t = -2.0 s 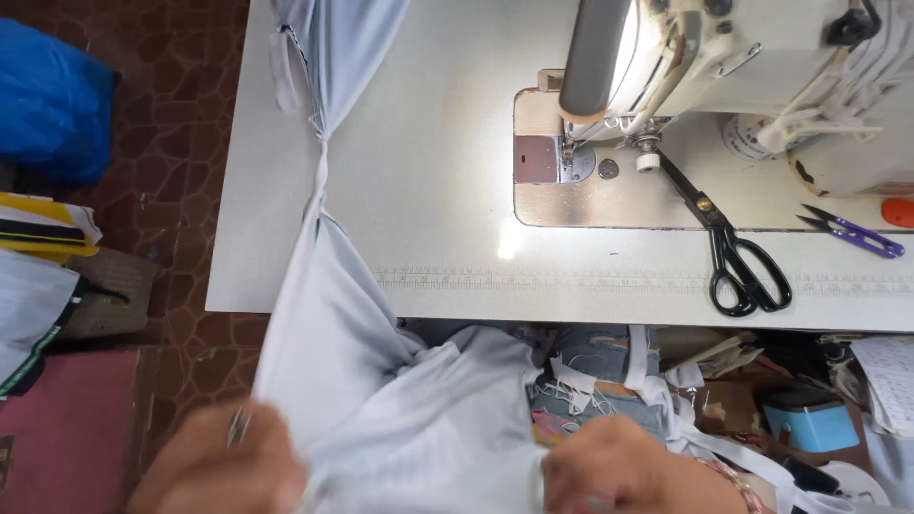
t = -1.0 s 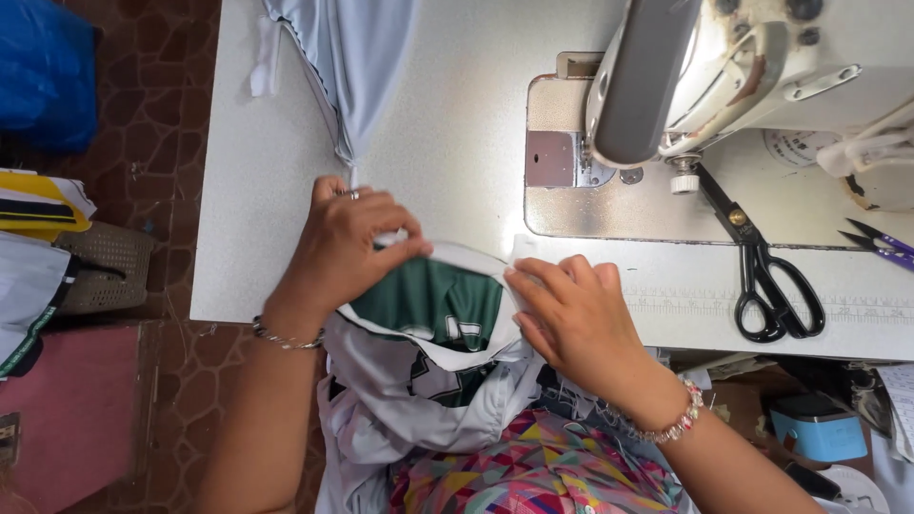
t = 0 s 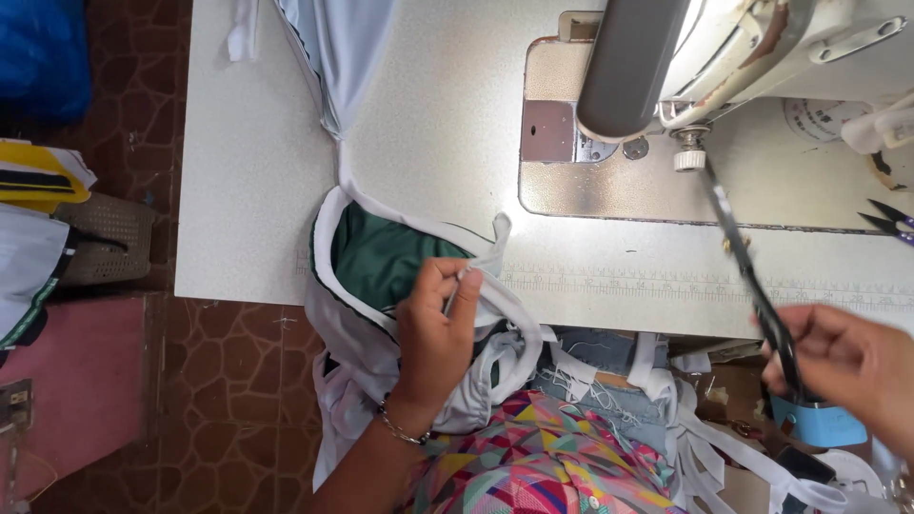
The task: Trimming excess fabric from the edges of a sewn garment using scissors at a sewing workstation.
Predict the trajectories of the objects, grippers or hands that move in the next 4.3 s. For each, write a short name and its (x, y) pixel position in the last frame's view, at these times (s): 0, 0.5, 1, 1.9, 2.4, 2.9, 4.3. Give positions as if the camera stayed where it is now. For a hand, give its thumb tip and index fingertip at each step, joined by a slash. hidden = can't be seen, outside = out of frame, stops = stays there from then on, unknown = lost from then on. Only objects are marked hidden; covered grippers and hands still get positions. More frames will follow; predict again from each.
large black scissors: (757, 293) (663, 425) (669, 406) (653, 391) (674, 330) (746, 384) (763, 405)
white and green jersey: (400, 300) (400, 294) (394, 296) (398, 287) (388, 289) (435, 353) (348, 431)
left hand: (478, 277)/(473, 278) (529, 325)/(530, 317) (527, 328)/(527, 322) (528, 340)/(527, 331) (451, 327)/(444, 307) (419, 240)/(386, 192) (462, 496)/(473, 416)
right hand: (771, 362)/(758, 329) (686, 463)/(667, 467) (669, 451)/(701, 455) (657, 430)/(698, 441) (681, 388)/(717, 391) (768, 462)/(796, 468) (762, 476)/(766, 451)

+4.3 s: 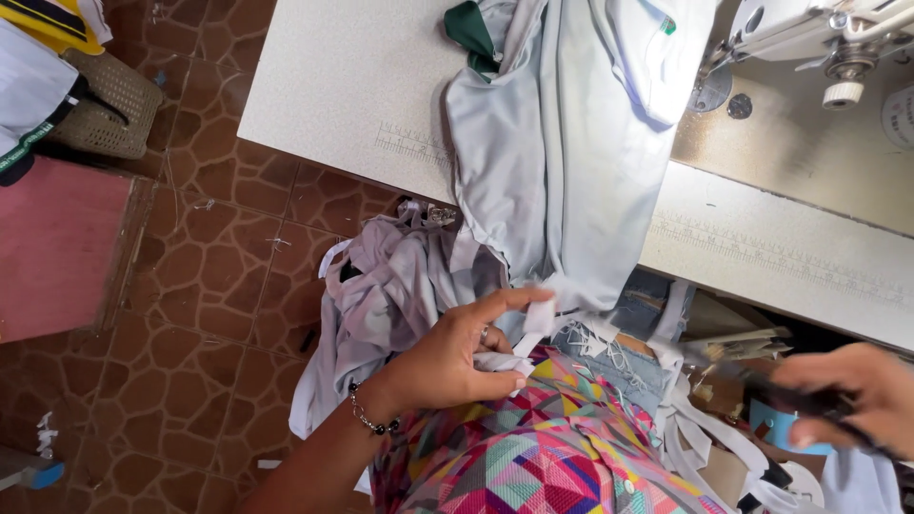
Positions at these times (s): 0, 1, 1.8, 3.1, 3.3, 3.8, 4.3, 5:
large black scissors: (764, 391) (829, 207) (829, 207) (829, 207) (829, 207) (832, 213) (773, 387) (646, 331)
white and green jersey: (414, 300) outside hidden hidden hidden hidden hidden hidden
white and green jersey: (571, 143) (533, 71) (537, 19) (433, 76) (467, 76) (489, 34) (472, 79) (471, 103)
left hand: (519, 382)/(548, 308) outside (448, 240)/(453, 228) (536, 29)/outside outside (519, 196)/(485, 208) (509, 235)/(516, 260) (503, 275)/(509, 289)
right hand: (783, 431)/(785, 414) (497, 77)/(499, 16) (591, 249)/(597, 280) (597, 217)/(600, 183) (668, 192)/(674, 160) (840, 262)/(870, 241) (770, 422)/(772, 396) (660, 361)/(681, 370)

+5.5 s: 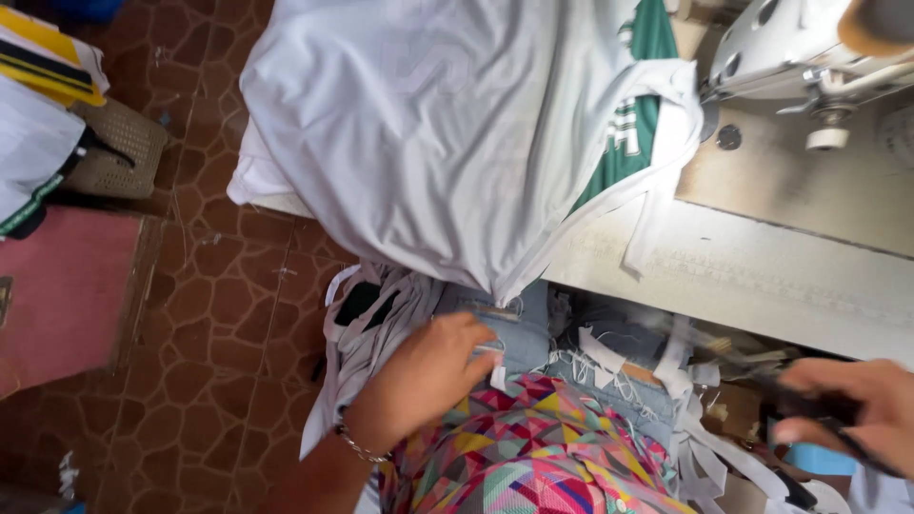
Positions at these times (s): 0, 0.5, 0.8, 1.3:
large black scissors: (778, 385) (896, 243) stops
white and green jersey: (457, 128) (442, 81) (420, 91) (477, 116)
left hand: (503, 354)/(484, 347) (566, 52)/(604, 22) (413, 90)/(453, 85) outside
right hand: (769, 424)/(781, 416) (844, 338)/(861, 316) (558, 337)/(551, 313) (617, 255)/(613, 262)

